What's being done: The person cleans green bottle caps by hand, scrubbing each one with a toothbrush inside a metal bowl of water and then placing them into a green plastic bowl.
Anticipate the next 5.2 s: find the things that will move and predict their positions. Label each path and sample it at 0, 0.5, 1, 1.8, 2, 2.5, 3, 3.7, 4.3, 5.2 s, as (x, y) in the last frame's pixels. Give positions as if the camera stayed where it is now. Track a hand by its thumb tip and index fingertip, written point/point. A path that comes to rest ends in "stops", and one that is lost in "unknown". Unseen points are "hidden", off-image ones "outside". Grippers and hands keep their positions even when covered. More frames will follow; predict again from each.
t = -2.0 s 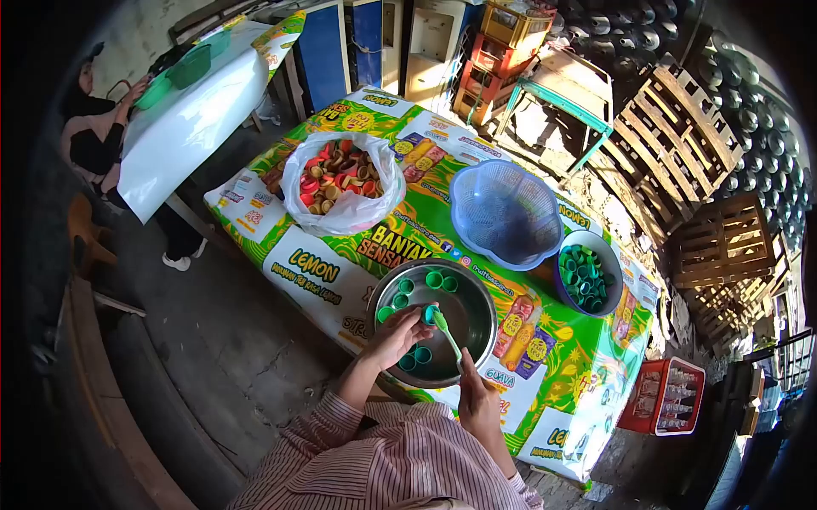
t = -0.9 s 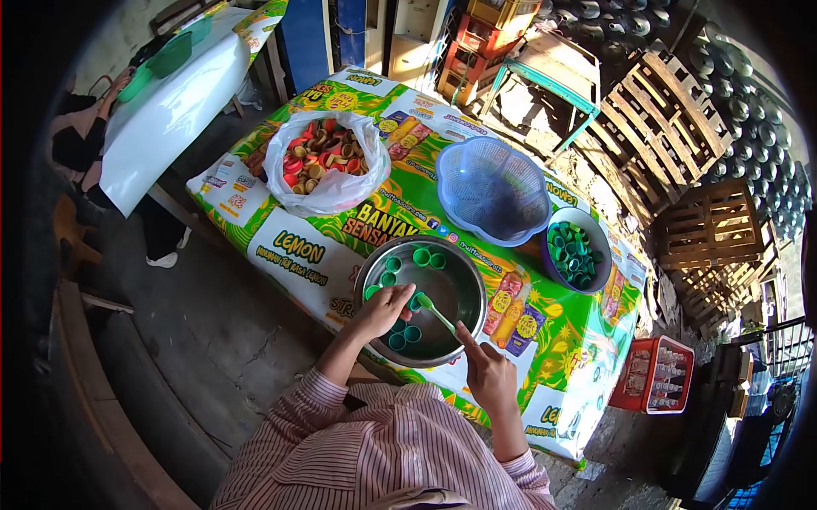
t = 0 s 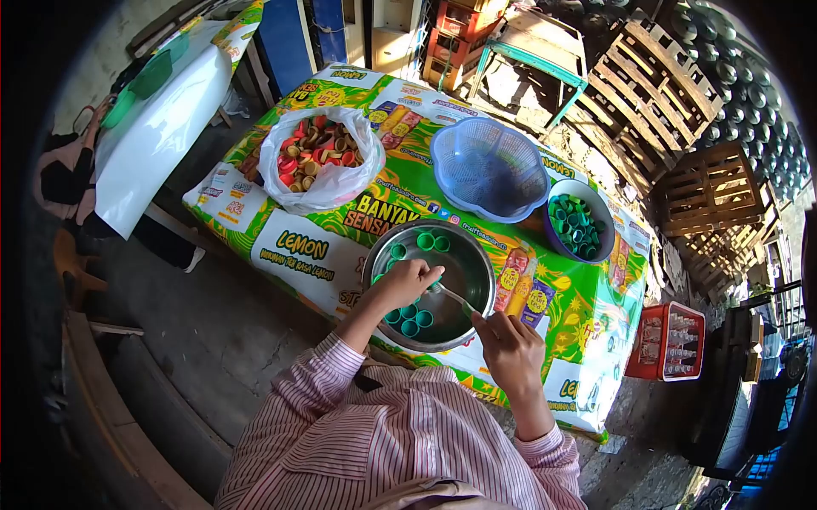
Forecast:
green and white toothbrush: (465, 303) (493, 295) (507, 309) (460, 304) (502, 280) (555, 229) (517, 322) (486, 291) (485, 302) (463, 301)
teal-green bottle cap: (433, 284) (431, 267) (454, 259) (441, 324) (492, 291) hidden hidden hidden hidden hidden
green bottle cap: (442, 244) (442, 244) (442, 244) (442, 244) (442, 244) (442, 244) (443, 257) (445, 277) (439, 282) (435, 288)
left hand: (444, 270)/(425, 286) (437, 264)/(429, 270) (451, 272)/(460, 253) (446, 340)/(428, 276) (440, 350)/(419, 290) (400, 309)/(403, 283) (435, 263)/(445, 244) (440, 274)/(444, 265) (441, 293)/(441, 267) (438, 298)/(428, 281)
right hand: (483, 325)/(484, 324) (520, 324)/(518, 313) (526, 336)/(532, 326) (447, 331)/(446, 326) (496, 302)/(499, 295) (561, 247)/(570, 237) (507, 333)/(514, 320) (486, 324)/(494, 309) (478, 337)/(493, 316) (479, 333)/(473, 306)

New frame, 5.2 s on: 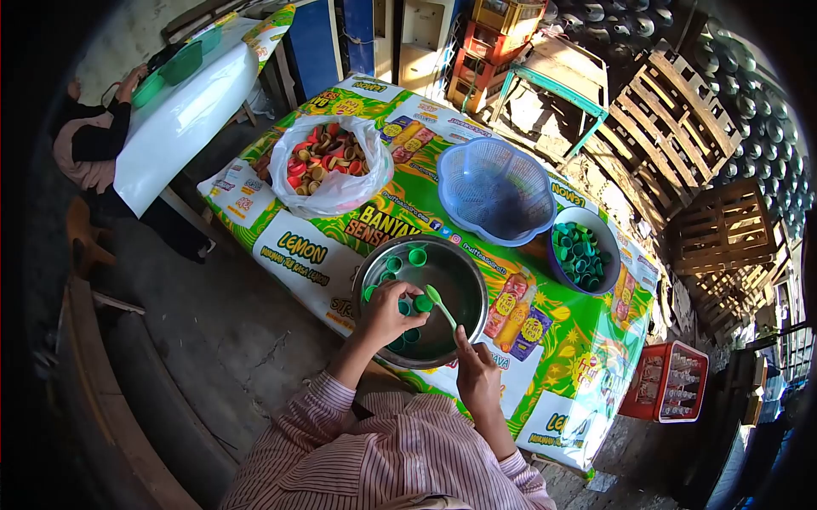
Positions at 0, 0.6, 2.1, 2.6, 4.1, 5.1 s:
left hand: (425, 315)/(417, 296) (421, 310)/(425, 302) (418, 306)/(422, 292) (418, 304)/(423, 289) (418, 313)/(414, 275) (414, 305)/(419, 289)
right hand: (464, 354)/(459, 326) (454, 358)/(457, 327) stops

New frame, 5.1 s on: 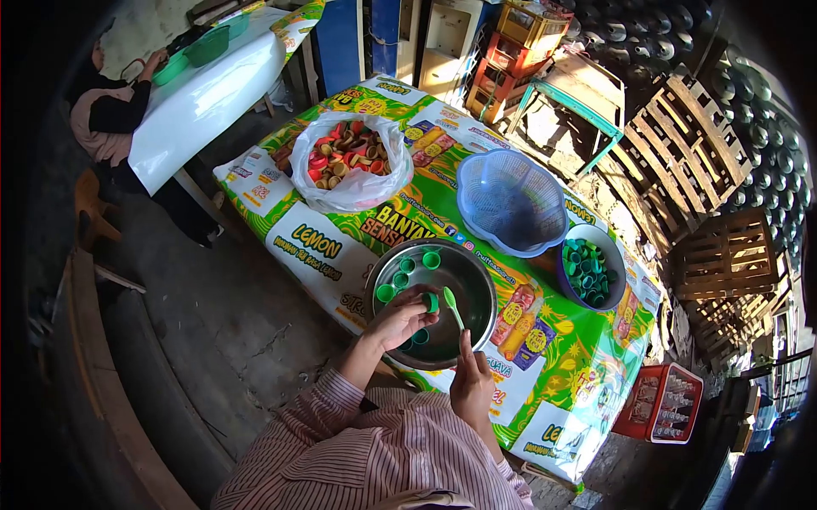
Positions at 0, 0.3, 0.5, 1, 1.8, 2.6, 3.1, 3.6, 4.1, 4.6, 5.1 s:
green and white toothbrush: (458, 319) (462, 322) (463, 320) (451, 327) (465, 323) (616, 274) (631, 285) (548, 321) (533, 330) (504, 315) (455, 318)
green bottle cap: (431, 259) (431, 259) (431, 259) (431, 259) (431, 259) (431, 259) (433, 262) (444, 280) (442, 290) (441, 286) (435, 293)
left hand: (426, 306)/(433, 291) (427, 305)/(432, 291) (429, 305)/(434, 289) (428, 303)/(433, 289) (426, 302)/(433, 292) (425, 294)/(422, 280) (429, 273)/(430, 266) (439, 288)/(444, 272) (436, 300)/(443, 282) (439, 301)/(444, 278) (427, 298)/(430, 294)
right hand: (462, 363)/(466, 333) (462, 367)/(467, 335) (464, 363)/(471, 333) (462, 367)/(466, 338) (464, 364)/(473, 333) (588, 289)/(592, 289) (613, 294)/(621, 297) (526, 339)/(534, 328) (510, 348)/(519, 337) (493, 343)/(506, 327) (461, 354)/(470, 321)

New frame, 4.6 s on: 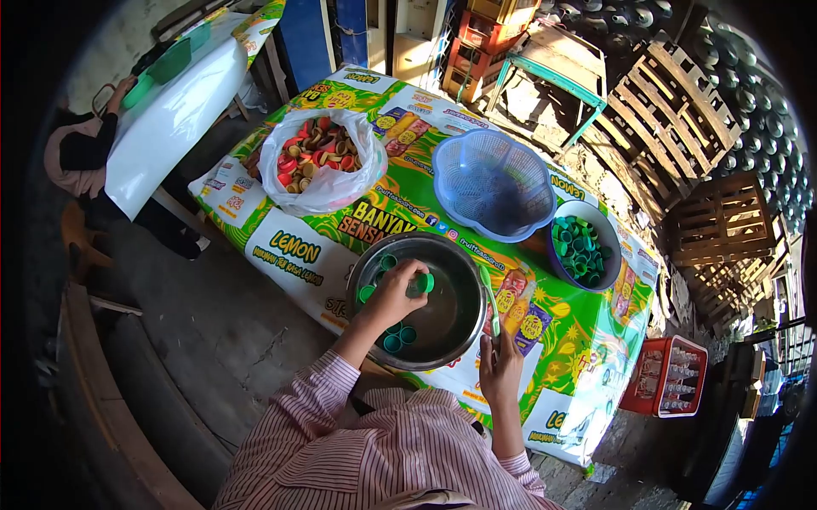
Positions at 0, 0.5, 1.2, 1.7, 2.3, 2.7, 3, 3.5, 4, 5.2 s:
green and white toothbrush: (493, 307) (441, 317) (447, 309) (448, 306) (447, 313) (436, 317) (437, 318) (441, 327) (453, 335) (447, 320)
green bottle cap: (424, 282) (418, 290) (424, 299) (417, 293) (416, 288) (413, 292) (410, 296) (410, 306) hidden (423, 296)
left hand: (424, 298)/(426, 273) (410, 296)/(413, 292) (418, 307)/(415, 302) (410, 296)/(415, 274) (403, 285)/(418, 274) (401, 280)/(417, 278) (404, 279)/(414, 295) (410, 282)/(411, 308) (434, 302)/(421, 308) (426, 286)/(426, 282)
right hand: (484, 338)/(497, 320) (451, 353)/(456, 319) (456, 348)/(458, 317) (456, 344)/(461, 314) (455, 350)/(459, 319) (458, 351)/(452, 322) (460, 352)/(453, 324) (476, 350)/(457, 323) (482, 345)/(486, 335) (460, 351)/(460, 324)

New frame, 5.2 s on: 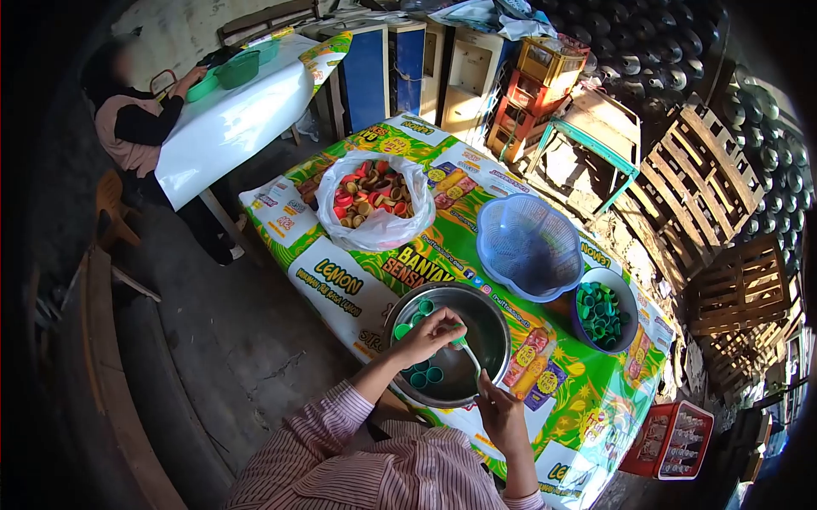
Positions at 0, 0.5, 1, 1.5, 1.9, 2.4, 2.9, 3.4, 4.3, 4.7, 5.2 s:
green and white toothbrush: (475, 363) (479, 354) (476, 348) (467, 366) (466, 363) (460, 359) (469, 360) (459, 370) (524, 374) (517, 371) (510, 370)
left hand: (460, 331)/(461, 327) (448, 318)/(455, 331) (450, 321)/(462, 310) (450, 340)/(460, 322) (441, 322)/(454, 323) (437, 321)/(455, 324) (446, 334)/(460, 330) (448, 327)/(445, 348) (459, 345)/(481, 319) (462, 355)/(487, 317) (461, 335)/(476, 313)
right hand: (482, 393)/(486, 368) (491, 390)/(490, 365) (476, 390)/(484, 362) (472, 399)/(464, 378) (486, 398)/(483, 374) (477, 397)/(475, 373) (482, 398)/(482, 372) (480, 407)/(474, 379) (520, 410)/(532, 386) (514, 409)/(525, 387) (508, 407)/(518, 383)

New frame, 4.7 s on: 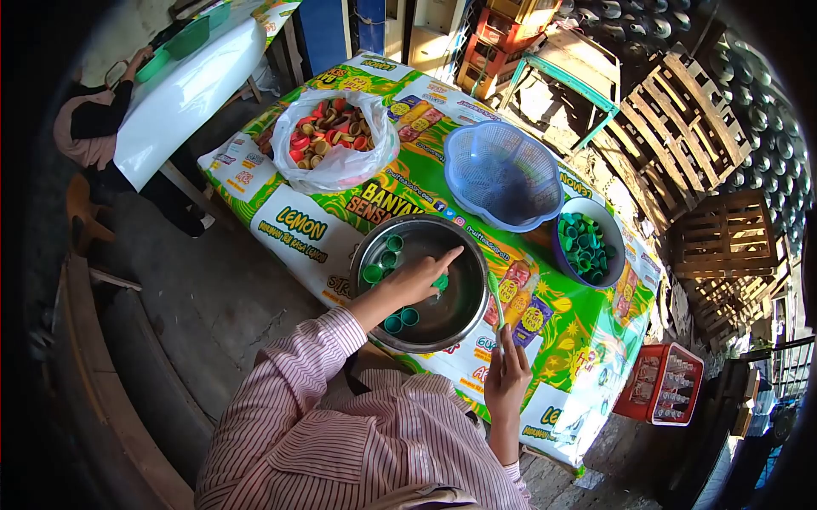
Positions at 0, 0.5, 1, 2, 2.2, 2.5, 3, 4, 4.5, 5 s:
green and white toothbrush: (498, 307) (490, 306) (487, 296) (471, 291) (459, 289) (456, 288) (450, 286) (472, 309) (472, 287) (631, 231)
green bottle cap: (440, 282) (434, 261) (433, 245) (421, 252) (420, 254) (424, 260) (431, 256) (430, 287) (447, 313) hidden
left hand: (438, 293)/(461, 250) (434, 271)/(448, 246) (432, 261)/(439, 245) (415, 254)/(425, 239) (408, 254)/(424, 240) (415, 260)/(429, 247) (425, 269)/(431, 245) (430, 298)/(435, 278) (433, 311)/(434, 277) (393, 282)/(385, 246)
right hand: (499, 351)/(509, 325) (492, 348)/(500, 321) (492, 338)/(499, 310) (480, 334)/(481, 307) (472, 339)/(472, 311) (473, 336)/(470, 306) (459, 336)/(460, 304) (476, 348)/(486, 326) (440, 325)/(452, 297) (593, 245)/(620, 236)

